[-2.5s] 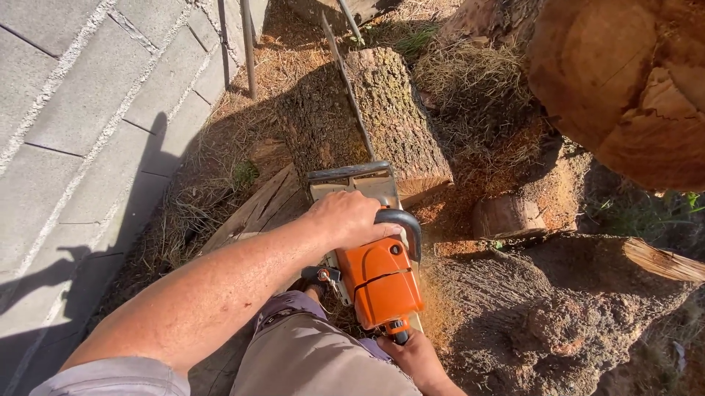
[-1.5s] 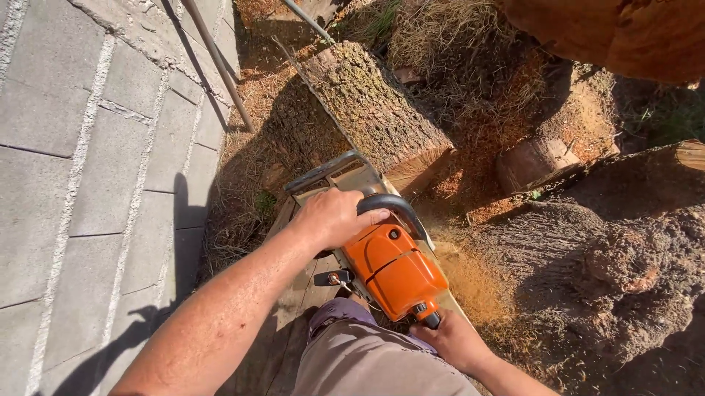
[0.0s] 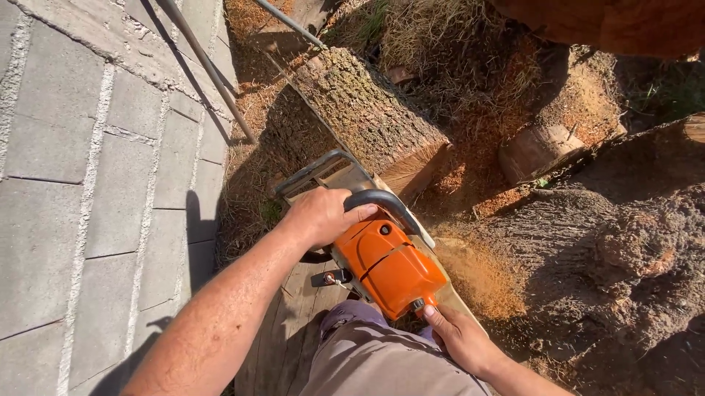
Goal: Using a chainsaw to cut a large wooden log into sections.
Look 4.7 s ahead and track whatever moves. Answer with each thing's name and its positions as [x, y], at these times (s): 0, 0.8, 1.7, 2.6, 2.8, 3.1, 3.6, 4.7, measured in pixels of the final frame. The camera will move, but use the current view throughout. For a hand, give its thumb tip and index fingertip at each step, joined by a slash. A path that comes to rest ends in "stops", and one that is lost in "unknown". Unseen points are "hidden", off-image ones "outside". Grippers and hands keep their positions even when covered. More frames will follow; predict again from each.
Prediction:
orange chainsaw: [379, 256] [380, 253] [401, 262] [418, 266] [418, 266] [419, 266] [420, 267] [409, 265]
left hand: [377, 208]/[359, 212] [376, 204]/[358, 202] [408, 211]/[374, 214] [421, 227]/[390, 226] [419, 230]/[390, 231] [422, 232]/[393, 226] [426, 233]/[397, 230] [423, 225]/[395, 224]
right hand: [425, 306]/[433, 336] [424, 305]/[434, 336] [449, 307]/[440, 290] [456, 305]/[449, 309] [456, 303]/[445, 296] [457, 300]/[443, 297] [456, 299]/[443, 304] [445, 302]/[433, 297]

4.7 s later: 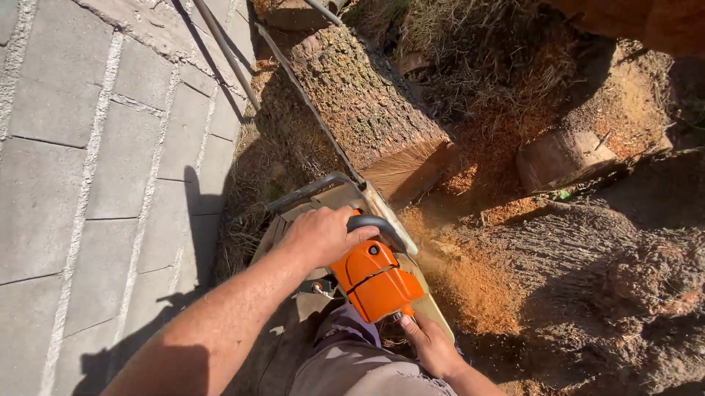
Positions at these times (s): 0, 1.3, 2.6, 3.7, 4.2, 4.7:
orange chainsaw: [368, 270] [343, 264] [336, 264] [331, 258] [329, 255] [327, 254]
left hand: [378, 231]/[354, 225] [348, 221]/[341, 215] [340, 214]/[323, 221] [333, 208]/[316, 217] [332, 202]/[314, 213] [330, 203]/[319, 213]
right hand: [404, 314]/[399, 305] [386, 317]/[383, 337] [383, 317]/[381, 337] [377, 316]/[377, 340] [373, 315]/[373, 343] [369, 316]/[371, 338]

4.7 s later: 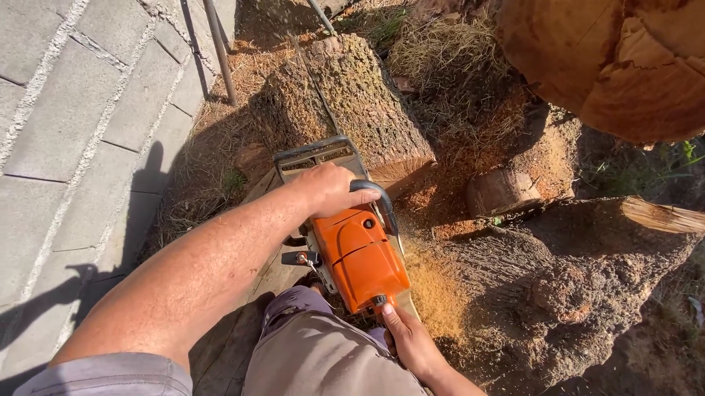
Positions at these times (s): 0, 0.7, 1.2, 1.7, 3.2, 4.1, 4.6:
orange chainsaw: [356, 244] [381, 257] [380, 261] [381, 264] [375, 264] [362, 260] [359, 258]
left hand: [381, 197]/[356, 205] [402, 216]/[378, 215] [406, 223]/[380, 219] [408, 229]/[384, 224] [404, 235]/[379, 227] [384, 229]/[372, 220] [378, 226]/[368, 217]
right hand: [385, 306]/[380, 327] [393, 328]/[399, 308] [393, 325]/[399, 314] [395, 324]/[397, 301] [382, 318]/[381, 307] [372, 323]/[376, 325] [371, 324]/[376, 329]

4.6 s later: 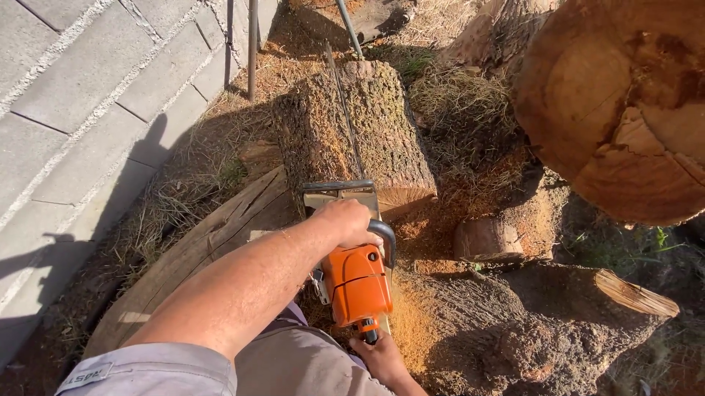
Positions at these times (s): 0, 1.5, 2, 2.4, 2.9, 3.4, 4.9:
orange chainsaw: [354, 272] [353, 270] [353, 270] [353, 269] [354, 267] [353, 265] [375, 280]
left hand: [383, 245]/[373, 234] [381, 242]/[368, 227] [380, 242]/[367, 227] [380, 240]/[366, 224] [377, 238]/[364, 225] [377, 234]/[363, 224] [403, 251]/[378, 238]
right hand: [350, 341]/[355, 347] [349, 342]/[356, 342] [350, 343]/[355, 343] [350, 342]/[357, 322] [350, 343]/[355, 338] [351, 344]/[358, 343] [372, 341]/[383, 319]

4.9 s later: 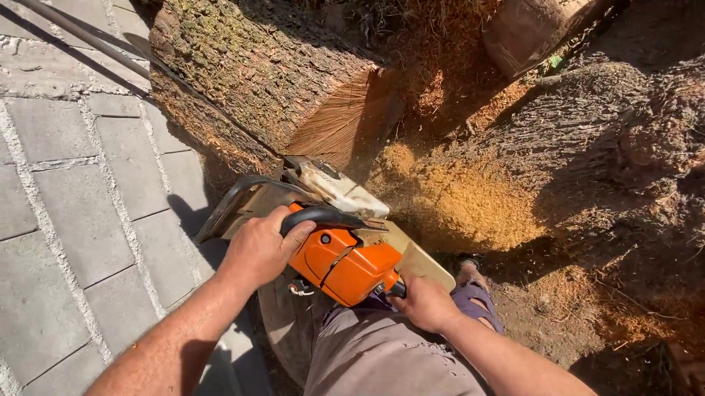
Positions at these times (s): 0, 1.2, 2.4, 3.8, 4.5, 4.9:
orange chainsaw: [334, 253] [350, 253] [320, 260] [293, 269] stops
left hand: [309, 224]/[294, 217] [340, 230]/[319, 233] [293, 235]/[286, 236] [264, 240]/[264, 235] [256, 239]/[263, 227] [254, 238]/[264, 223]
right hand: [389, 300]/[396, 263] [397, 282]/[397, 271] [373, 305]/[382, 274] [346, 325]/[353, 310] stops

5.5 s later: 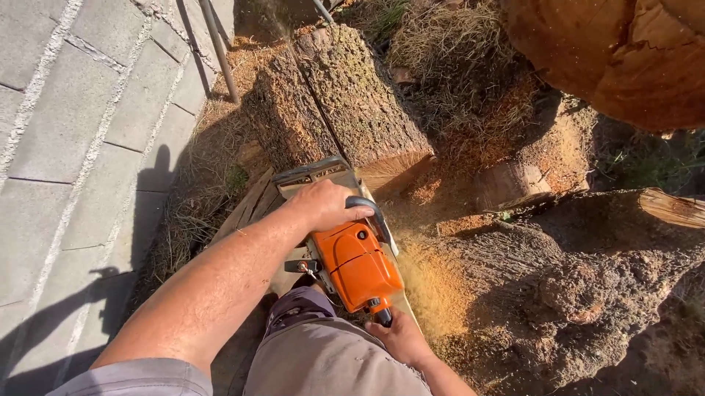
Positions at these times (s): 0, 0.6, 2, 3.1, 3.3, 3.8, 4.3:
orange chainsaw: [352, 252] [355, 252] [377, 260] [374, 266] [374, 263] [374, 267] [371, 270]
left hand: [373, 214]/[357, 213] [375, 215]/[354, 200] [399, 236]/[377, 226] [394, 244]/[376, 236] [392, 241]/[375, 232] [389, 252]/[375, 243] [387, 250]/[375, 243]
right hand: [366, 324]/[370, 313] [369, 323]/[381, 308] [391, 314]/[394, 312] [386, 315]/[386, 308] [385, 314]/[385, 308] [379, 311]/[380, 303] [377, 311]/[379, 305]

